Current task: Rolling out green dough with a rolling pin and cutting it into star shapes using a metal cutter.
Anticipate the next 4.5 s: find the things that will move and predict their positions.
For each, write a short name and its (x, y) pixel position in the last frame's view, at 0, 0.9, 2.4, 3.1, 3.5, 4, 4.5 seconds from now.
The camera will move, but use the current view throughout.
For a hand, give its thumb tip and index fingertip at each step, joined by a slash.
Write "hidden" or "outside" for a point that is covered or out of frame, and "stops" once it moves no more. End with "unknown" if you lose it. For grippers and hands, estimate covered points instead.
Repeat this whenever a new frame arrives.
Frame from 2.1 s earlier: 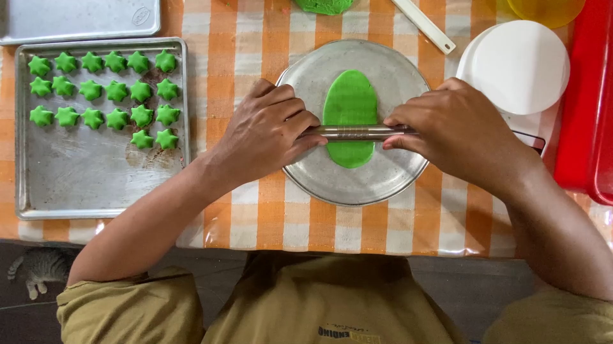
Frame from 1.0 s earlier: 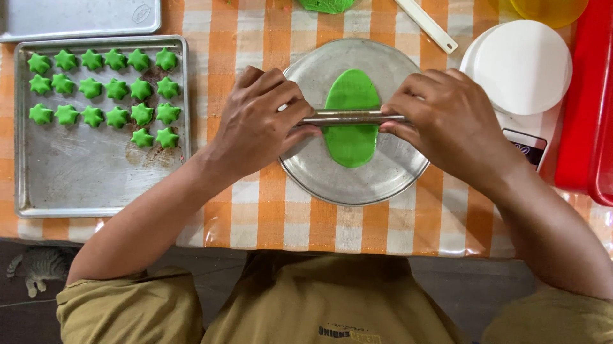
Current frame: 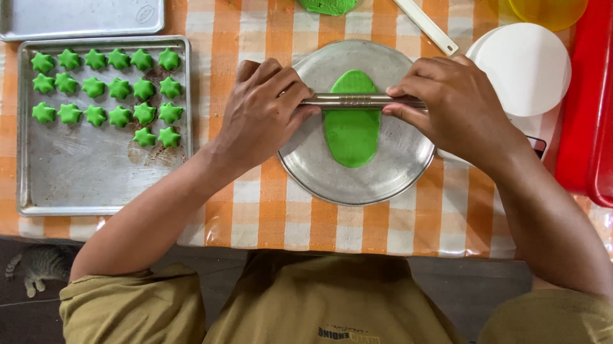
steel rolling pin: (352, 100) (356, 83) (355, 79) (354, 83) (358, 90) stops
left hand: (319, 109)/(306, 96) (319, 84)/(307, 76) (313, 90)/(309, 67) (317, 86)/(312, 72) (319, 96)/(316, 83) (325, 100)/(315, 70) (319, 103)/(316, 86)
right hand: (386, 113)/(390, 94) (385, 88)/(389, 69) (388, 90)/(390, 69) (388, 83)/(382, 64) (386, 99)/(389, 84) (388, 92)/(383, 72) (385, 104)/(382, 88)

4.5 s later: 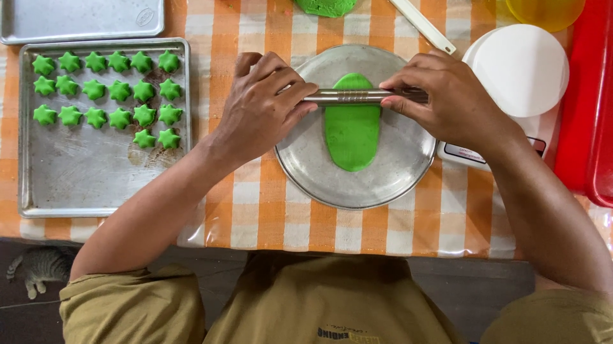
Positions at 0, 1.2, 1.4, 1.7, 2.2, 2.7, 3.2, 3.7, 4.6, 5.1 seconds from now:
steel rolling pin: (355, 97) (356, 106) (356, 110) (357, 110) (356, 113) (355, 120) (356, 121) (356, 125) (357, 130) (357, 133)
left hand: (318, 105)/(315, 88) (319, 120)/(313, 99) (319, 126)/(314, 105) (329, 119)/(318, 94) (322, 125)/(317, 103) (322, 139)/(314, 110) (325, 127)/(316, 113) (327, 142)/(311, 121) (323, 144)/(315, 125) (325, 150)/(310, 130)
right hand: (383, 106)/(380, 90) (386, 117)/(388, 102) (386, 123)/(390, 106) (385, 111)/(389, 96) (384, 122)/(384, 108) (383, 138)/(392, 118) (383, 131)/(387, 117) (383, 139)/(390, 121) (388, 140)/(391, 128) (388, 148)/(392, 131)

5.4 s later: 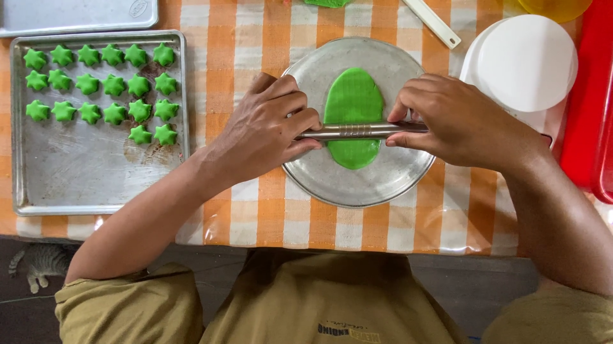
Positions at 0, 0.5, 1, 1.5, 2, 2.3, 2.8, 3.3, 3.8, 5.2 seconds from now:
steel rolling pin: (358, 131) (356, 135) (359, 137) (357, 140) (357, 143) (357, 144) (356, 148) (353, 154) stops
left hand: (325, 150)/(312, 128) (322, 162)/(315, 128) (325, 148)/(308, 133) (324, 155)/(309, 132) (323, 159)/(310, 137) (328, 168)/(313, 132) (327, 162)/(312, 140) (323, 174)/(312, 146) (329, 168)/(311, 149) (328, 165)/(312, 145)
right hand: (389, 147)/(397, 128) (390, 153)/(398, 130) (389, 143)/(391, 135) (388, 151)/(395, 135) (387, 157)/(401, 138) (386, 159)/(395, 134) (387, 159)/(400, 145) (389, 174)/(402, 151) (387, 167)/(400, 155) (388, 168)/(397, 153)

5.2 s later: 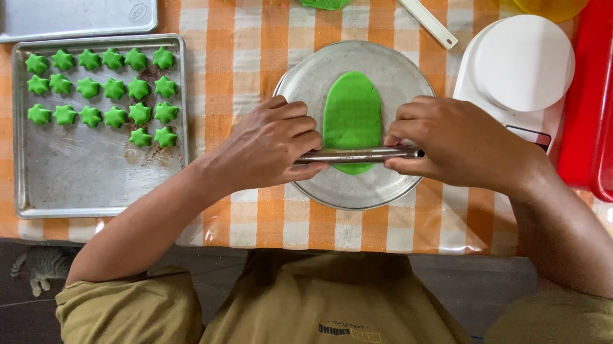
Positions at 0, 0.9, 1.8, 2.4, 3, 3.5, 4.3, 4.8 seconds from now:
steel rolling pin: (353, 155) (354, 164) (357, 160) (357, 151) (358, 143) (356, 139) (356, 126) (356, 118)
left hand: (328, 166)/(311, 146) (332, 175)/(318, 156) (333, 169)/(318, 149) (332, 169)/(312, 144) (329, 154)/(308, 139) (327, 150)/(310, 132) (327, 140)/(313, 122) (329, 134)/(316, 103)
right hand: (387, 168)/(396, 153) (386, 171)/(390, 157) (390, 164)/(391, 148) (390, 164)/(394, 145) (390, 149)/(395, 140) (388, 151)/(399, 136) (387, 137)/(391, 121) (389, 124)/(386, 102)

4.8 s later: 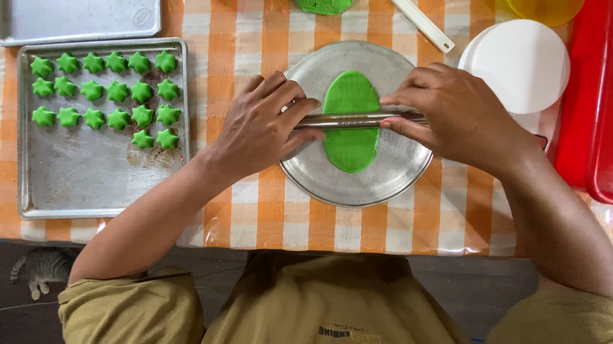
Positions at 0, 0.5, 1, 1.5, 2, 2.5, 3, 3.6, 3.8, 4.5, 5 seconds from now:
steel rolling pin: (354, 120) (352, 116) (355, 114) (352, 106) (349, 104) (357, 98) (351, 92) (348, 86) (349, 82) (354, 63) (386, 6)
left hand: (328, 136)/(315, 106) (322, 125)/(309, 109) (324, 128)/(308, 108) (322, 108)/(308, 99) (319, 113)/(313, 90) (325, 106)/(308, 71) (316, 98)/(307, 81) (311, 96)/(304, 76) (309, 92)/(303, 70) (300, 68)/(294, 39) (304, 86)/(307, 63)
right hand: (386, 127)/(383, 105) (385, 128)/(392, 113) (389, 133)/(396, 104) (384, 114)/(385, 97) (384, 116)/(389, 96) (387, 102)/(383, 78) (385, 96)/(387, 77) (386, 93)/(392, 72) (385, 86)/(388, 68) (402, 68)/(392, 46) (433, 42)/(430, 16)

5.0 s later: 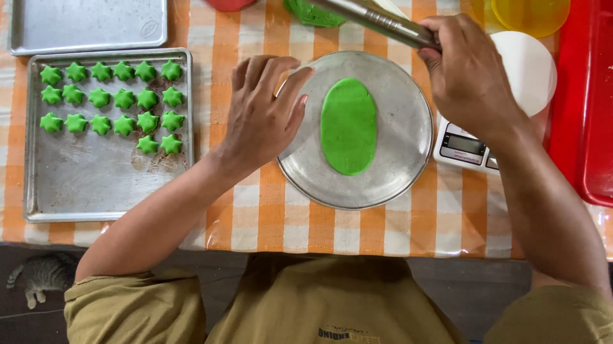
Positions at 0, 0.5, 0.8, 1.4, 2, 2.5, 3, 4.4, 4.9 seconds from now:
steel rolling pin: (375, 18) outside outside outside (596, 82) stops
metal cutter with black handle: hidden hidden hidden hidden hidden hidden (387, 54) (348, 122) (347, 122)
left hand: (303, 93)/(307, 72) (302, 96)/(309, 87) (327, 107)/(345, 89) (399, 65)/(418, 48) (297, 170)/(294, 114) (310, 168)/(299, 112) (300, 169)/(291, 127) (301, 150)/(294, 132) (297, 147)/(294, 132)
right hand: (425, 52)/(422, 28) (508, 17)/(514, 4) outside (582, 131)/(593, 113) unknown

